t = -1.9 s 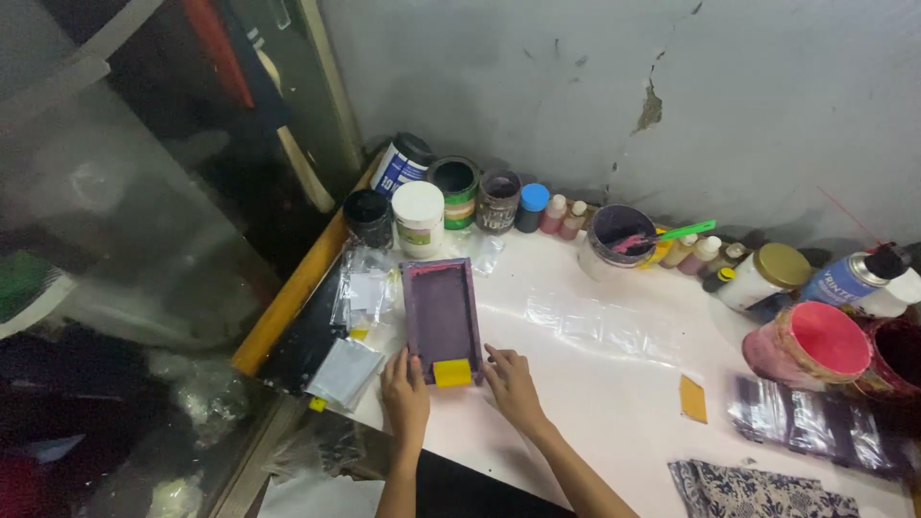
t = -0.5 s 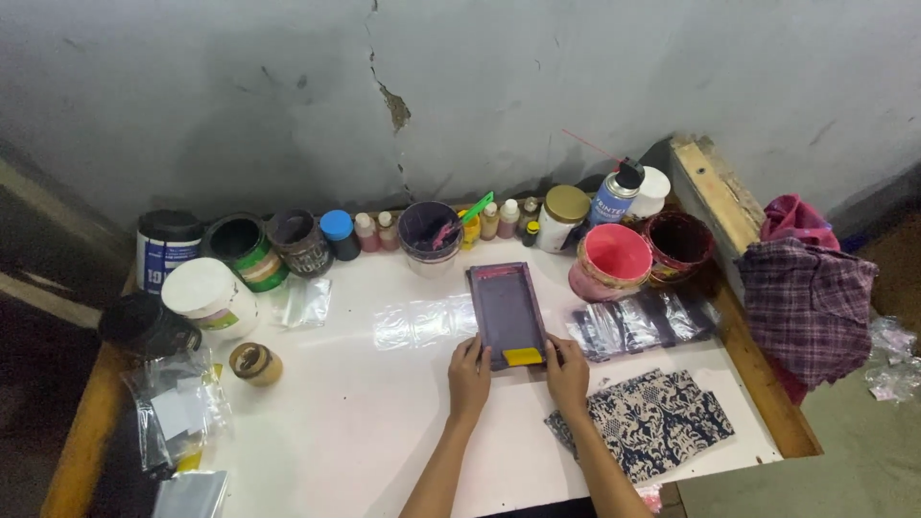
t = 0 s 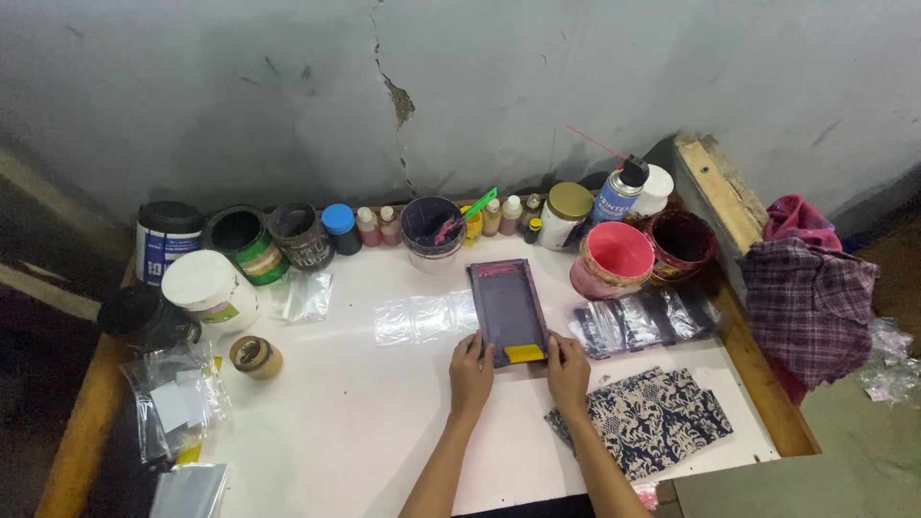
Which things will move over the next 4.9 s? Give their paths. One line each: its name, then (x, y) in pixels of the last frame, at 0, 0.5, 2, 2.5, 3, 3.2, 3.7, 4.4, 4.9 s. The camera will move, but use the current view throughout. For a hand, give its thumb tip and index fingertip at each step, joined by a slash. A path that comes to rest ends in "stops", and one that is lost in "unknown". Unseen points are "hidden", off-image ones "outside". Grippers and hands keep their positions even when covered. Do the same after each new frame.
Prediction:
green-handled spatula: (465, 214) (465, 214) (513, 235) (549, 315) (541, 330) (543, 329) (569, 326) (500, 247) (446, 239)
right hand: (553, 339)/(550, 333) (525, 286)/(523, 290) (572, 241)/(566, 241) (583, 329)/(574, 326) (570, 342)/(564, 338) (573, 346)/(566, 341) (617, 346)/(611, 341) (549, 268)/(548, 267) (485, 278)/(496, 267)

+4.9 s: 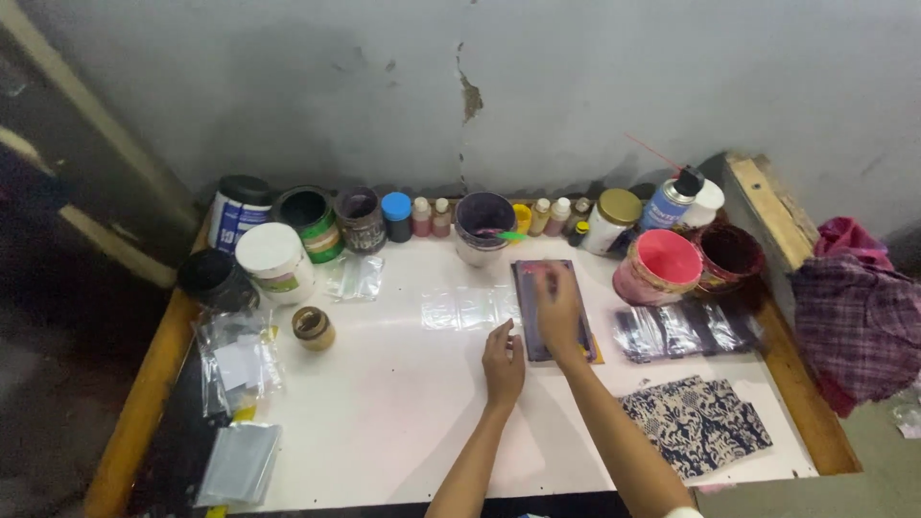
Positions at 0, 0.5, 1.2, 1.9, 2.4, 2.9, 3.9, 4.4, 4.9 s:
left hand: (515, 336)/(511, 322) (541, 358)/(547, 345) (622, 411)/(611, 396) (618, 405)/(618, 408) (615, 413)/(618, 413) (619, 410)/(619, 410) (612, 398)/(611, 385) (613, 400)/(619, 392) (620, 410)/(625, 398)
right hand: (538, 270)/(547, 261) (568, 416)/(561, 401) (665, 392)/(651, 402) (696, 397)/(678, 405) (642, 384)/(634, 415) (690, 384)/(679, 387) (621, 398)/(618, 416) (636, 422)/(632, 414) (654, 411)/(653, 420)

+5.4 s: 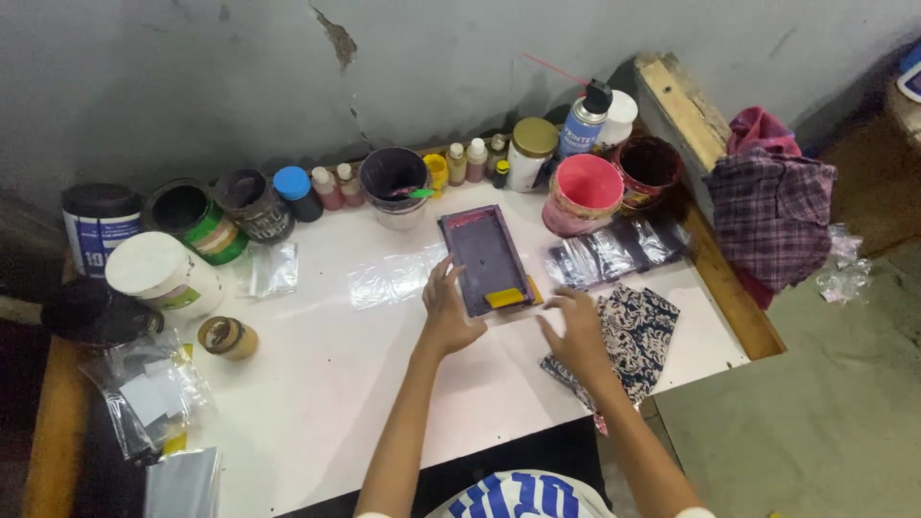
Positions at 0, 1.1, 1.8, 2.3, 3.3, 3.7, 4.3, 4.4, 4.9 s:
yellow squeegee: (504, 298) (476, 239) (488, 273) (480, 237) (494, 275) (475, 235) (485, 272) (488, 277) (468, 227)
left hand: (482, 324)/(465, 268) (502, 309)/(458, 263) stops
right hand: (538, 318)/(545, 308) (478, 241)/(472, 237) (502, 278)/(486, 273) (489, 236)/(478, 237) (512, 277)/(494, 274) (486, 235)/(475, 234) (498, 278)/(486, 272) (497, 291)/(488, 278) (481, 230)/(469, 230)

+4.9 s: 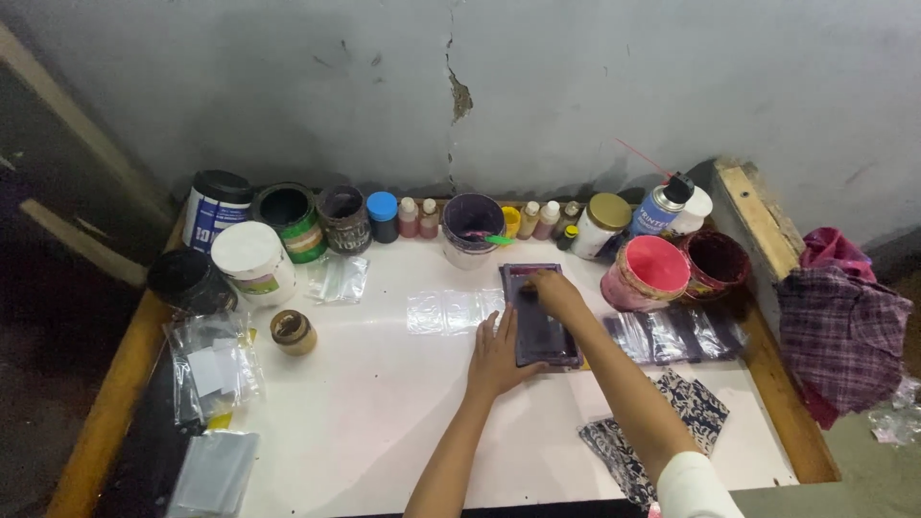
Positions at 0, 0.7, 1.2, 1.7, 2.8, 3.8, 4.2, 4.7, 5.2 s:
yellow squeegee: (528, 282) (533, 319) (539, 343) (531, 291) (538, 308) (532, 287) (533, 280) (532, 303) (536, 341)
right hand: (538, 288)/(526, 285) (541, 321)/(531, 321) (544, 342)/(538, 338) (535, 295)/(529, 292) (539, 309)/(534, 306) (534, 294)/(538, 293) (533, 284)/(536, 282) (542, 306)/(529, 302) (540, 366)/(539, 342)

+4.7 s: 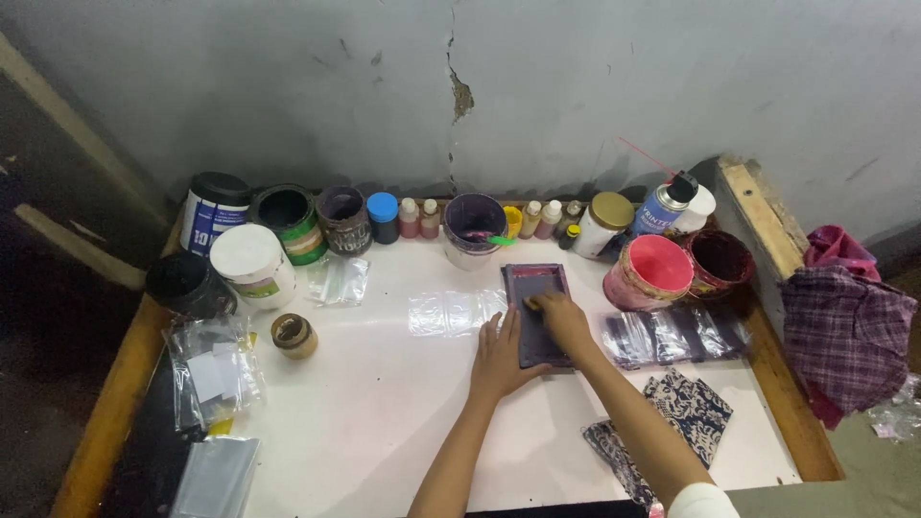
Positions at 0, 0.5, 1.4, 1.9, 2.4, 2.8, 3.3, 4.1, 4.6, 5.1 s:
yellow squeegee: (534, 304) (539, 342) (533, 299) (539, 336) (539, 336) (539, 337) (541, 308) (536, 325) (551, 332) (536, 291)
left hand: (554, 368)/(518, 314) (550, 366)/(518, 314) (555, 368)/(518, 315) (552, 368)/(517, 314) (546, 366)/(514, 298) (520, 355)/(517, 289) (519, 343)/(521, 290) (516, 337)/(525, 293) (517, 342)/(520, 291) (514, 330)/(520, 289)
right hand: (545, 307)/(531, 303) (542, 367)/(541, 343) (543, 299)/(531, 296) (544, 364)/(539, 336) (550, 340)/(536, 333) (551, 341)/(537, 333) (551, 311)/(537, 310) (549, 325)/(533, 323) (554, 331)/(545, 331) (545, 294)/(532, 290)

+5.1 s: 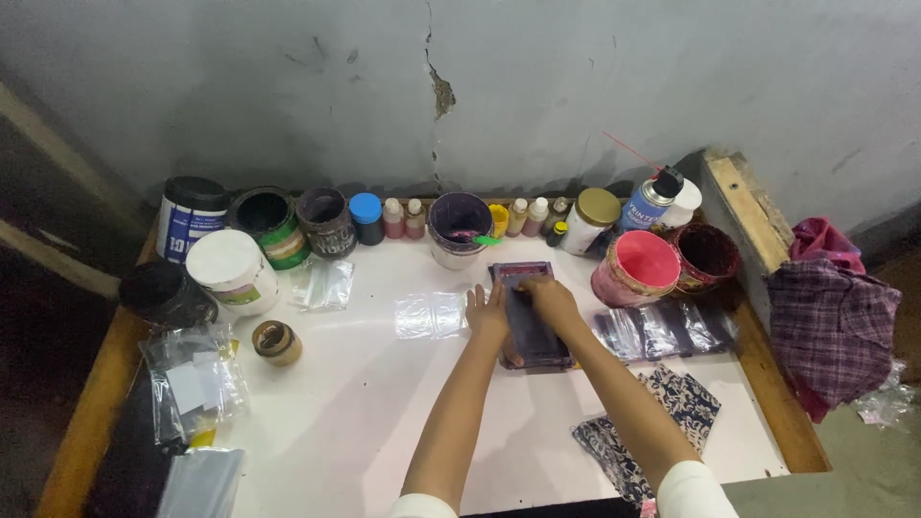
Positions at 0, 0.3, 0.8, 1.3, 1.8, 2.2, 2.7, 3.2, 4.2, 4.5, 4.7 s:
yellow squeegee: (522, 288) (526, 311) (535, 343) (531, 345) (533, 344) (528, 303) (520, 300) (525, 324) (534, 355) (542, 356) (542, 356)
left hand: (499, 328)/(505, 287) (496, 328)/(506, 287) (499, 332)/(510, 289) (525, 366)/(508, 296) (544, 368)/(505, 315) (548, 365)/(502, 314) (550, 366)/(503, 313) (544, 367)/(502, 315) (542, 383)/(499, 310) (541, 387)/(492, 328) (537, 383)/(491, 332)
right hand: (531, 290)/(518, 287) (536, 311)/(523, 309) (548, 345)/(533, 341) (548, 344)/(530, 342) (537, 353)/(524, 343) (536, 304)/(528, 302) (529, 300)/(518, 296) (537, 329)/(522, 324) (535, 363)/(527, 349) (561, 333)/(563, 319) (559, 329)/(564, 324)

